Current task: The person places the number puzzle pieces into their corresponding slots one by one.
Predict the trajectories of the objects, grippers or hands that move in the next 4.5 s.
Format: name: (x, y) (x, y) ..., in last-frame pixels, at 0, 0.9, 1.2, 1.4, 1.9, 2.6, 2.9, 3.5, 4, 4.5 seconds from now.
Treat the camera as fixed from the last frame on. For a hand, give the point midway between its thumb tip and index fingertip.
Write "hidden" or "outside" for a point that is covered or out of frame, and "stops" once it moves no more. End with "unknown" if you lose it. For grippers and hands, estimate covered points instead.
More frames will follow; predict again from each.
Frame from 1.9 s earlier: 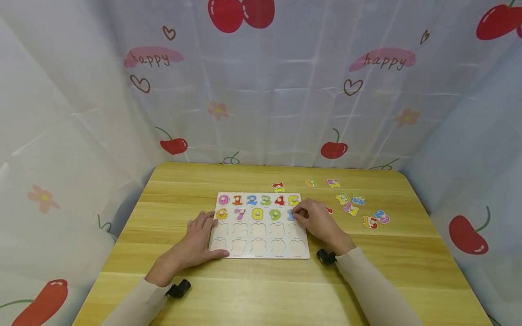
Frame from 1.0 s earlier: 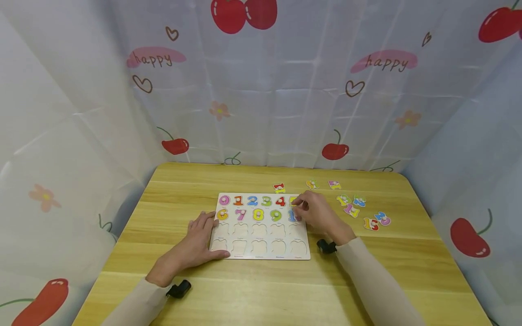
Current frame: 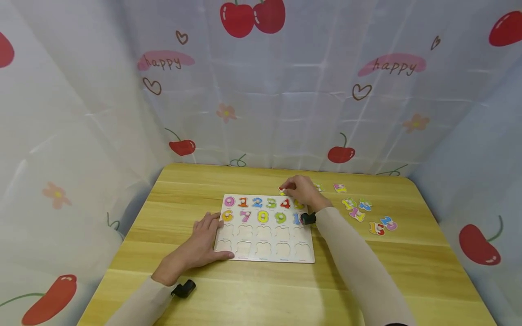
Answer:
yellow and red number 11 piece: (284, 191) (274, 201) (258, 215) (243, 222) (226, 231) stops
right hand: (285, 191) (276, 199) (259, 213) (246, 222) (228, 230) (227, 231) (229, 231) (246, 227) (286, 210) (344, 197)

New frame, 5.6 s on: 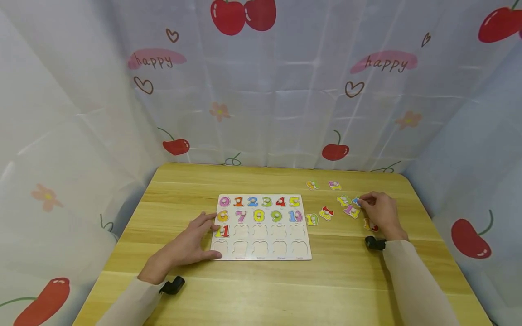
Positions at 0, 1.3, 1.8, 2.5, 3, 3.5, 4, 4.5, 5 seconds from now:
green and blue number 12 piece: (357, 201) (309, 208) (269, 228) (242, 233) stops
right hand: (362, 200) (311, 206) (271, 224) (243, 231) (241, 230) (244, 231) (265, 226) (305, 216) (338, 209)

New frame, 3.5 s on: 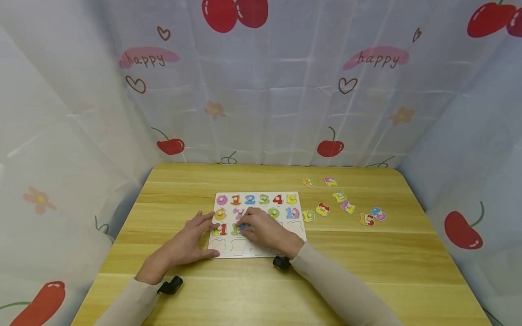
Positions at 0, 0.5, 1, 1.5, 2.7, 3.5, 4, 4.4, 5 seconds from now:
yellow and green number 13 piece: (340, 197) (340, 197) (340, 197) (340, 197) (326, 192) (269, 222) (256, 228) stops
right hand: (242, 229) (262, 224) (302, 213) (334, 205) (330, 192) (272, 222) (259, 227) (258, 228) (263, 229)

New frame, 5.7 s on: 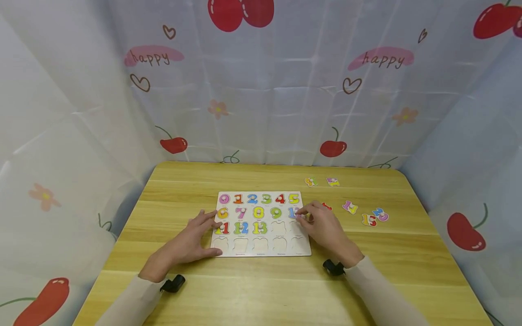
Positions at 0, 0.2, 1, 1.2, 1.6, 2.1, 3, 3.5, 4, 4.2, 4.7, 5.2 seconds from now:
pink and yellow number 14 piece: (350, 207) (350, 207) (348, 207) (347, 208) (343, 206) (319, 209) (277, 228) stops
right hand: (299, 219) (313, 214) (347, 207) (349, 208) (344, 204) (320, 208) (280, 228) (278, 228) (278, 228) (278, 228) (279, 228) (291, 227)

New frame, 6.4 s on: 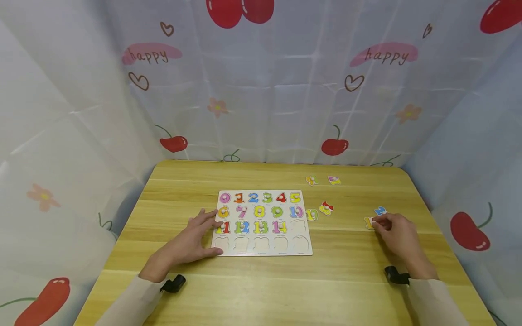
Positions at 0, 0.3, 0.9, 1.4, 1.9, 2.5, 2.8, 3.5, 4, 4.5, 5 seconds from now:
yellow and red number 15 piece: (370, 221) (360, 219) (319, 221) (297, 227) stops
yellow and orange number 16 piece: (311, 180) (311, 180) (311, 180) (311, 180) (311, 180) (311, 180) (311, 180) (311, 180) (310, 181) (309, 182) (298, 193)
right hand: (375, 224) (365, 221) (324, 223) (303, 228) (301, 228) (302, 228) (308, 219) (315, 182) (314, 181) (313, 181) (302, 191)

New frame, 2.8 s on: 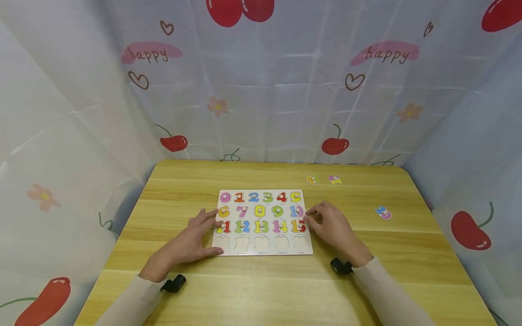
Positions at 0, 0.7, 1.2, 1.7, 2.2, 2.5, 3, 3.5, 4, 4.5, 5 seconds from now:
yellow and orange number 16 piece: (311, 180) (311, 180) (311, 180) (309, 181) (298, 193) (282, 206) (238, 237) (222, 245) stops
right hand: (308, 219) (315, 181) (314, 180) (313, 180) (302, 191) (285, 205) (242, 235) (224, 247) stops

